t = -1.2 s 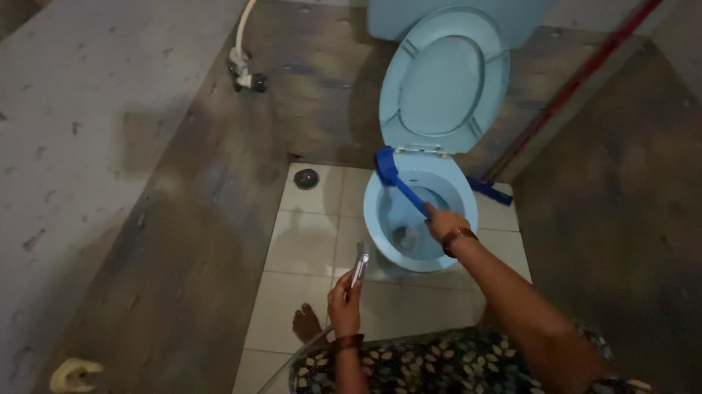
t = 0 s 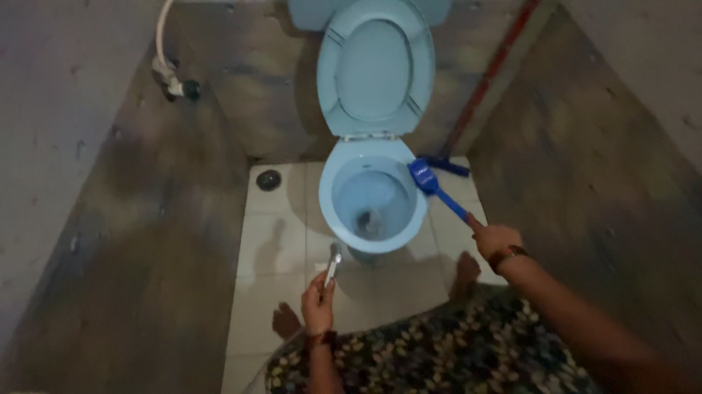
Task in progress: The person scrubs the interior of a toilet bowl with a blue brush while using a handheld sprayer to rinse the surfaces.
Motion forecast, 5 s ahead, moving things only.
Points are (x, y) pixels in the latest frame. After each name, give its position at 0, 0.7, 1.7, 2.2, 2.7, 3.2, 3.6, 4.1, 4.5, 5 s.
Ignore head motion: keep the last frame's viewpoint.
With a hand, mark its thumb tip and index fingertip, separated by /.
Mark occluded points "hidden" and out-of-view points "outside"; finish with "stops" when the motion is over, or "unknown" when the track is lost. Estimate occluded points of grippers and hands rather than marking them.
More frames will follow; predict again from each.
blue toilet brush: (442, 195) (395, 161) (371, 248) (367, 169) (435, 181) (408, 252) (353, 196) (432, 176) (446, 228) (368, 242)
right hand: (477, 233)/(467, 212) (434, 169)/(420, 165) (432, 282)/(412, 259) (399, 183)/(391, 177) (487, 208)/(464, 193) (474, 287)/(449, 261) (400, 226)/(387, 209) (469, 204)/(460, 190) (498, 273)/(484, 246) (427, 276)/(407, 255)

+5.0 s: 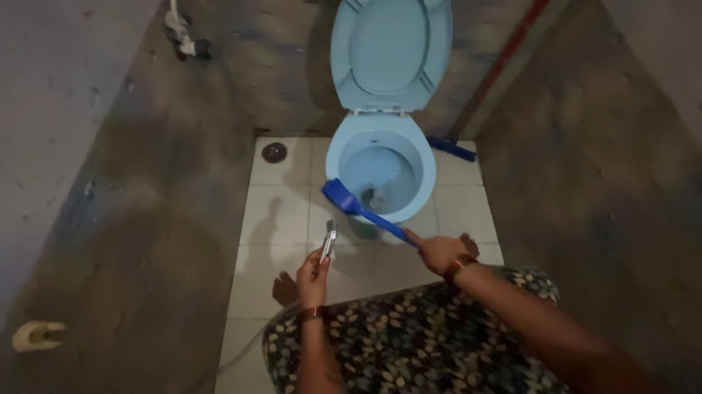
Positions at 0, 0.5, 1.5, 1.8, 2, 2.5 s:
blue toilet brush: (369, 214) (406, 157) (365, 217) (349, 162) (389, 144) (442, 193)
right hand: (424, 251)/(406, 229) (447, 183)/(432, 165) (414, 255)/(405, 232) (382, 183)/(382, 183) (418, 163)/(419, 162) (478, 232)/(474, 211)

